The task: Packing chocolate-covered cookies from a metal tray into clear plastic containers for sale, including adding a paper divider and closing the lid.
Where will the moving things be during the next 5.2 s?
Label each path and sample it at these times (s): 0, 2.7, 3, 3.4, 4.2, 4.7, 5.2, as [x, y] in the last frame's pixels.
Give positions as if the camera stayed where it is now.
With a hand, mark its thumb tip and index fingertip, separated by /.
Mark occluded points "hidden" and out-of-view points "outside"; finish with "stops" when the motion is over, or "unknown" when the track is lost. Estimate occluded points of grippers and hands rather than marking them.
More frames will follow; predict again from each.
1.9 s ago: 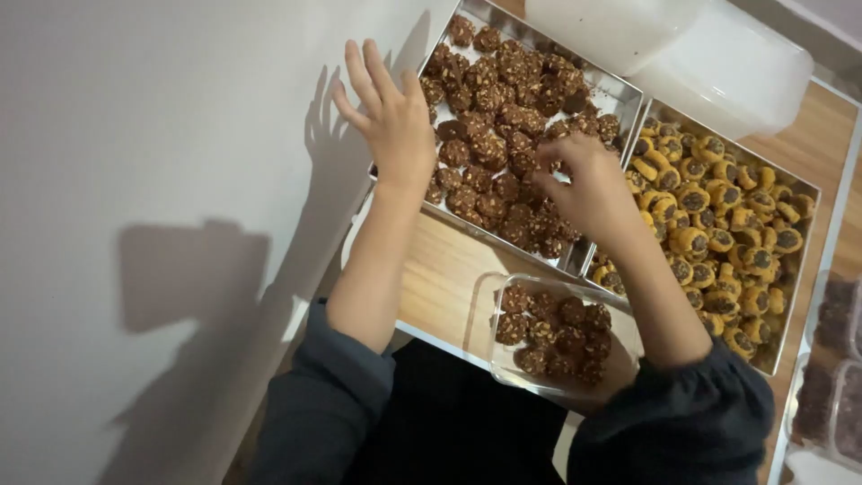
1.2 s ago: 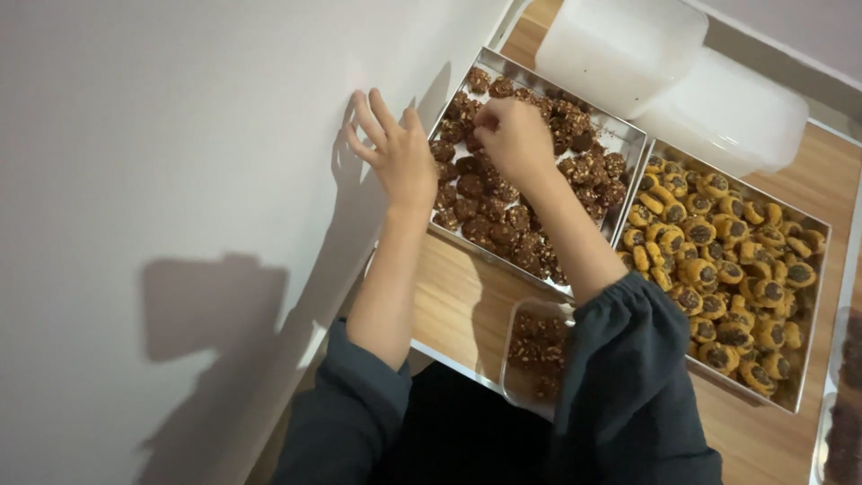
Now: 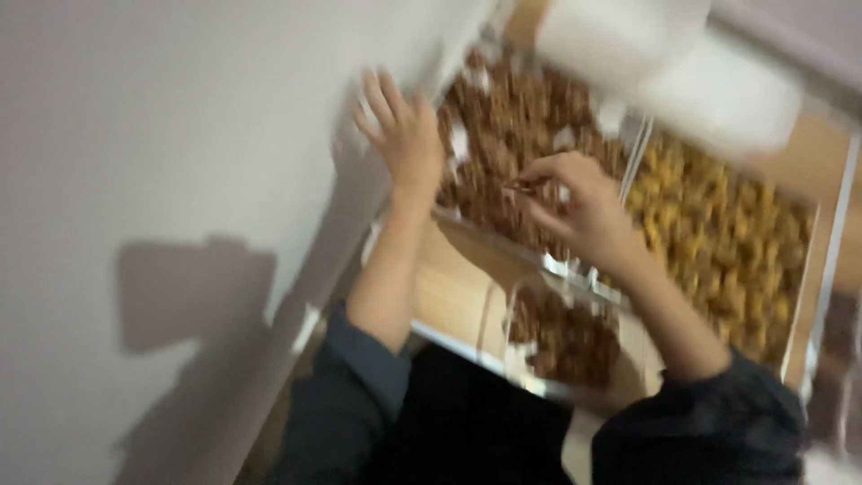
chocolate nut cookie: [523, 191] [561, 376] [561, 374] [568, 377] stops
right hand: [525, 200]/[523, 183] [584, 386]/[548, 368] [593, 381]/[559, 355] [611, 381]/[587, 366] [651, 392]/[635, 373] [686, 391]/[678, 384] [681, 400]/[673, 387]

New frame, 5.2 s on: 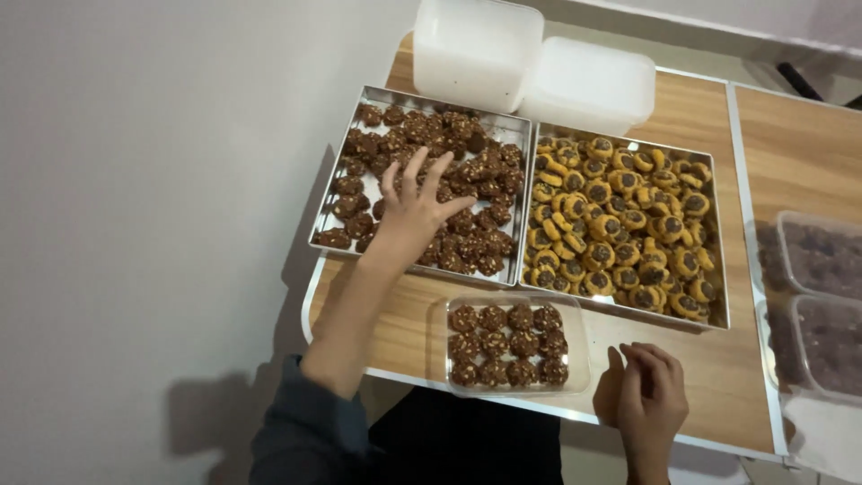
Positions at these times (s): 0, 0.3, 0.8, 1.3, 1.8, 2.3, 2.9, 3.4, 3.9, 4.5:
chocolate nut cookie: hidden [467, 195] [476, 319] [472, 324] [467, 320] [469, 318] [474, 316] [394, 240] [404, 198] hidden
left hand: [417, 213]/[474, 201] [432, 214]/[469, 213] [483, 338]/[480, 299] [477, 344]/[462, 311] [470, 340]/[454, 315] [475, 333]/[457, 312] [488, 334]/[459, 308] [426, 248]/[400, 239] [416, 213]/[401, 215] [477, 255]/[461, 256]

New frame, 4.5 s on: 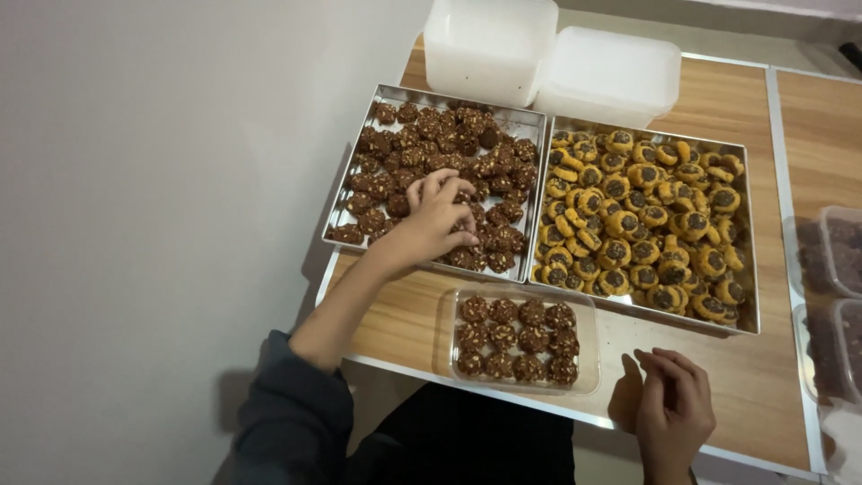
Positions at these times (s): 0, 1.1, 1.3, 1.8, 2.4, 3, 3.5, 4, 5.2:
chocolate nut cookie: [467, 229] [472, 306] [475, 306] [450, 229] [475, 213] hidden hidden hidden hidden
chocolate nut cookie: hidden hidden hidden hidden hidden [476, 213] [475, 257] [489, 311] [472, 301]
left hand: [481, 247]/[465, 247] [469, 325]/[471, 305] [477, 327]/[461, 305] [467, 248]/[446, 235] [472, 229]/[467, 203] [473, 229]/[467, 209] [482, 283]/[463, 260] [474, 325]/[497, 295] [481, 322]/[467, 289]

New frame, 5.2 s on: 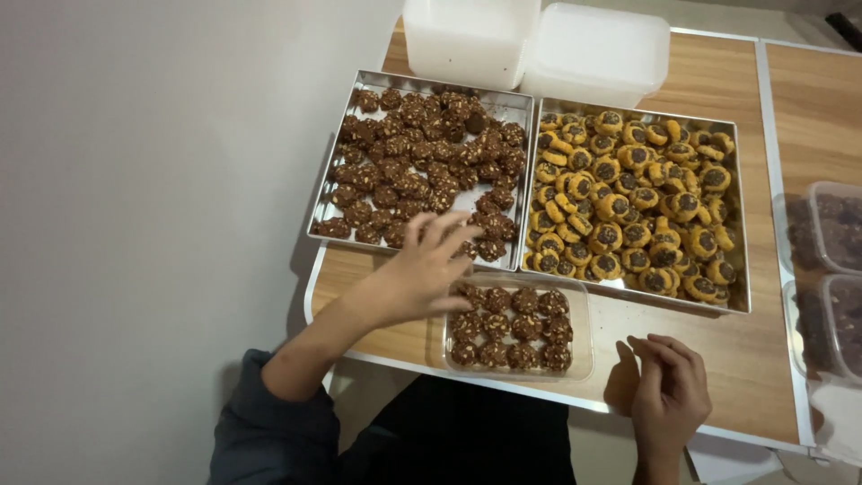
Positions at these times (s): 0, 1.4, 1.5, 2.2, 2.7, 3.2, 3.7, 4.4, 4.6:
chocolate nut cookie: [465, 288] [454, 183] [447, 179] hidden hidden hidden hidden hidden hidden
chocolate nut cookie: hidden hidden hidden [461, 152] [501, 236] [498, 300] [496, 297] [488, 295] [488, 295]
left hand: [474, 310]/[460, 276] [442, 201]/[443, 193] [423, 195]/[434, 190] [482, 164]/[452, 167] [504, 261]/[490, 227] [515, 322]/[487, 293] [500, 316]/[484, 295] [364, 282]/[365, 278] [363, 283]/[361, 270]

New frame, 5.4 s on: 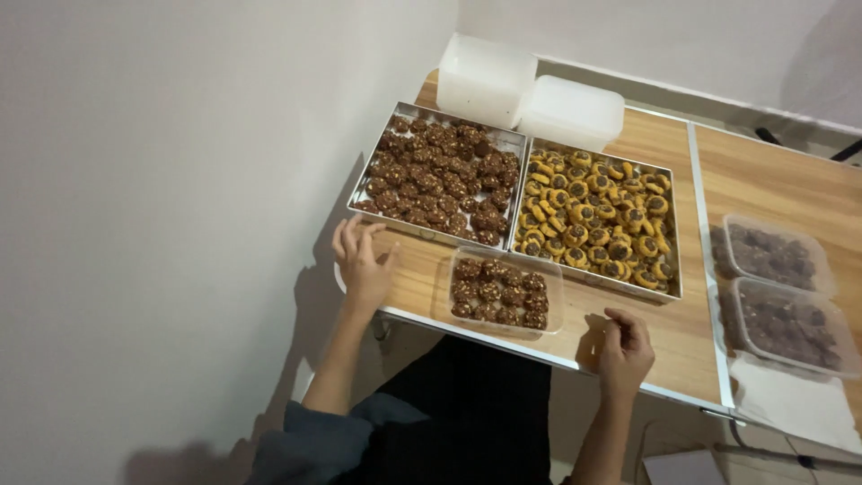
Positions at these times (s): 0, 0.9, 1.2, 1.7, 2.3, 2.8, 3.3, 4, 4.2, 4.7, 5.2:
chocolate nut cookie: hidden hidden [432, 179] [514, 277] stops
left hand: [395, 247]/[382, 229] [434, 198]/[427, 174] [438, 196]/[431, 172] [501, 290]/[517, 259] [505, 288]/[525, 263] [510, 287]/[528, 266] [376, 110]/[378, 99] [439, 155]/[435, 152] [458, 171]/[449, 153] [433, 175]/[442, 167] [466, 155]/[452, 143]

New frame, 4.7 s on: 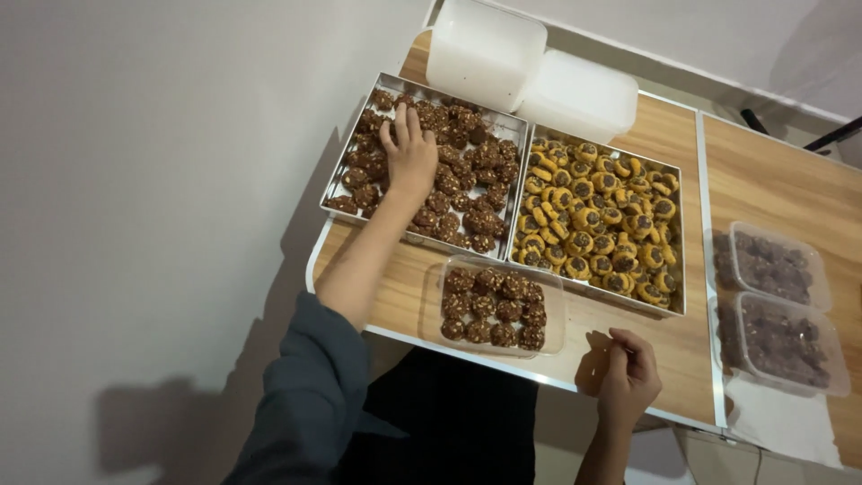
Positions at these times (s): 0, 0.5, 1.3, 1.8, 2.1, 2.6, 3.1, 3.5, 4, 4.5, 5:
chocolate nut cookie: [428, 136] [442, 137] [544, 295] [540, 291] [532, 294] [532, 294] [532, 294] [532, 294] [532, 294] hidden hidden
left hand: [416, 165]/[427, 156] [456, 147]/[440, 133] [535, 304]/[554, 285] [533, 305]/[544, 278] [478, 258]/[473, 234] [340, 252]/[337, 221] [358, 258]/[353, 250] [328, 246]/[326, 235] [336, 258]/[329, 250] stops
right hand: [622, 346]/[613, 334] [626, 347]/[617, 338] [626, 348]/[617, 343] [626, 348]/[617, 341] [622, 349]/[616, 342] [616, 345]/[615, 333] [610, 349]/[619, 343] [603, 350]/[602, 339] [530, 253]/[523, 236] [489, 160]/[489, 153] [480, 158]/[480, 154]

